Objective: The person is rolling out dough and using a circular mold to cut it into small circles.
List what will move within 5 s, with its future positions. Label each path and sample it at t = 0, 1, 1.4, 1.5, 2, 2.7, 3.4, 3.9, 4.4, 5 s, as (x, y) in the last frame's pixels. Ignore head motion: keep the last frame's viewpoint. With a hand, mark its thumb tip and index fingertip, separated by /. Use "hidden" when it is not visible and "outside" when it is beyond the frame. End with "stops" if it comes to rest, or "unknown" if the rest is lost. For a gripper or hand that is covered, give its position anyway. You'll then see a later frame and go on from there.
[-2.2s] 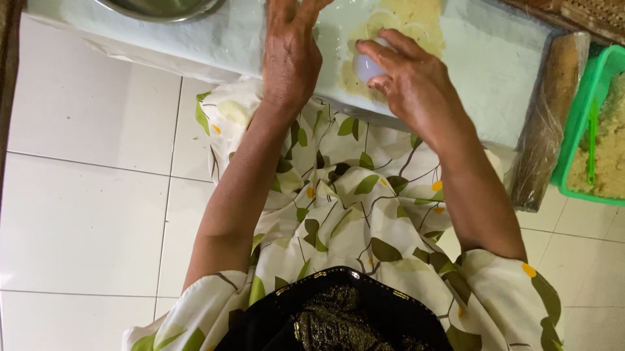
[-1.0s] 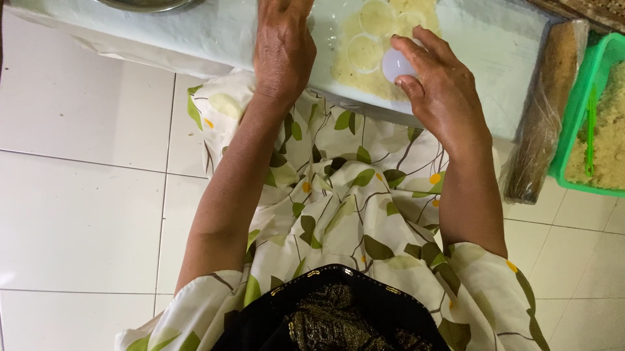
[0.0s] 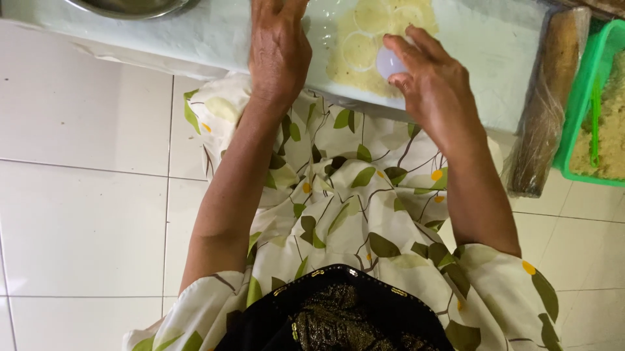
small translucent white round mold: (393, 62) (433, 56) (436, 53) (437, 53) (433, 54) (499, 41) (510, 54) stops
right hand: (397, 76)/(388, 38) (440, 73)/(436, 31) (441, 68)/(440, 28) (441, 68)/(440, 27) (441, 66)/(435, 30) (501, 52)/(510, 15) (448, 74)/(413, 46) (450, 68)/(421, 41) (449, 57)/(431, 35) (425, 52)/(425, 52)

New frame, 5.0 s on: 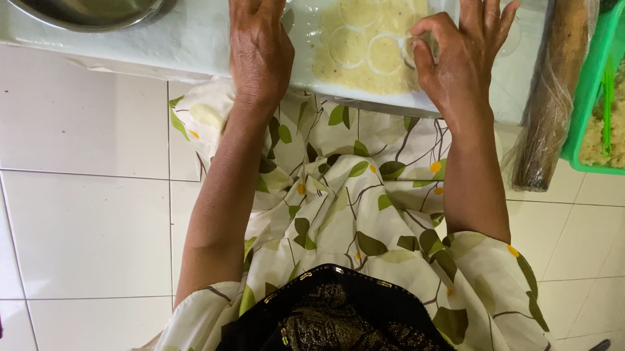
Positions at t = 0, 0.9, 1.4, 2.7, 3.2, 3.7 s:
left hand: (270, 16)/outside (270, 21)/outside (275, 21)/outside (272, 24)/outside (270, 30)/outside (269, 28)/outside
right hand: (416, 39)/(415, 39) (425, 24)/(432, 14) (443, 4)/outside unknown

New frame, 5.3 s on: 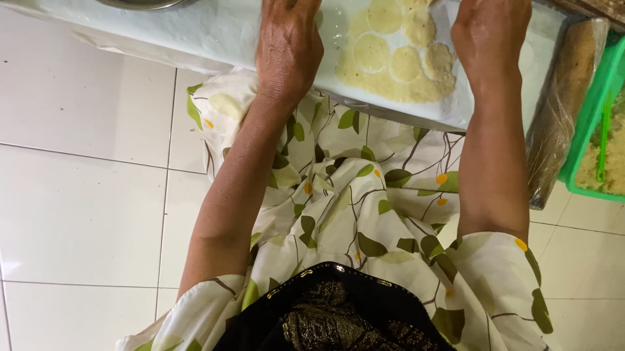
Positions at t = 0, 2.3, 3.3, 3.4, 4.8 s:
yellow dough sheet trimmings: (393, 85) (393, 85) (393, 85) (393, 85) (372, 69)

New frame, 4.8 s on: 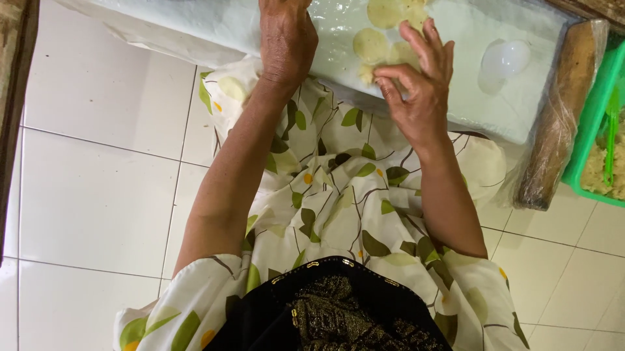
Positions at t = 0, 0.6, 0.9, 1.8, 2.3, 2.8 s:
yellow dough sheet trimmings: (379, 72) (384, 72) (399, 77) (408, 85) (426, 87) (433, 87)
left hand: (298, 15)/outside (298, 15)/outside (299, 11)/outside (302, 13)/outside (306, 11)/outside (306, 13)/(308, 7)
right hand: (374, 74)/(378, 82) (391, 76)/(355, 69) (413, 94)/(392, 86) (426, 98)/(431, 81) (422, 106)/(419, 90) (438, 98)/(436, 82)

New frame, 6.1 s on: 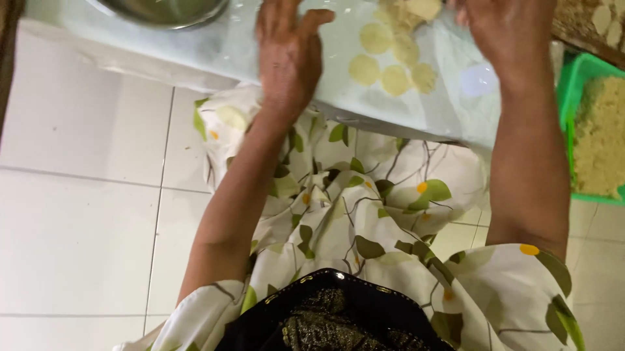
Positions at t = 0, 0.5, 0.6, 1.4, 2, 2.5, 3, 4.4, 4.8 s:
left hand: (307, 27)/(325, 14) (315, 29)/(330, 21) (315, 29)/(330, 22) (315, 31)/(331, 18) (314, 33)/(329, 19) (307, 34)/(326, 20) (302, 39)/(320, 16) stops

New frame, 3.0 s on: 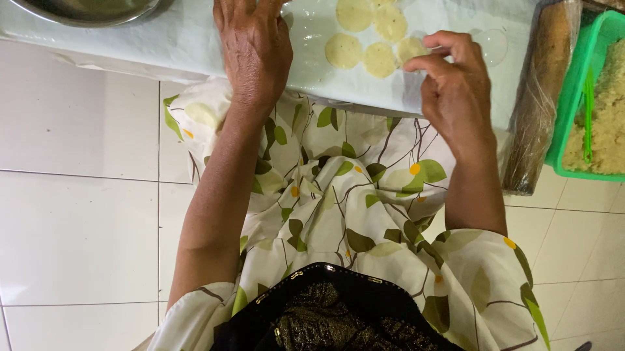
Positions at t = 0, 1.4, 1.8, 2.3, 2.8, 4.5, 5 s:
left hand: (268, 21)/outside (271, 24)/outside (272, 24)/outside (273, 23)/outside (270, 19)/(296, 1) (276, 19)/(302, 6) (274, 24)/(302, 11)
right hand: (435, 75)/(410, 68) (408, 48)/(414, 38) (409, 49)/(407, 36) (428, 52)/(407, 47) (416, 52)/(423, 41) unknown

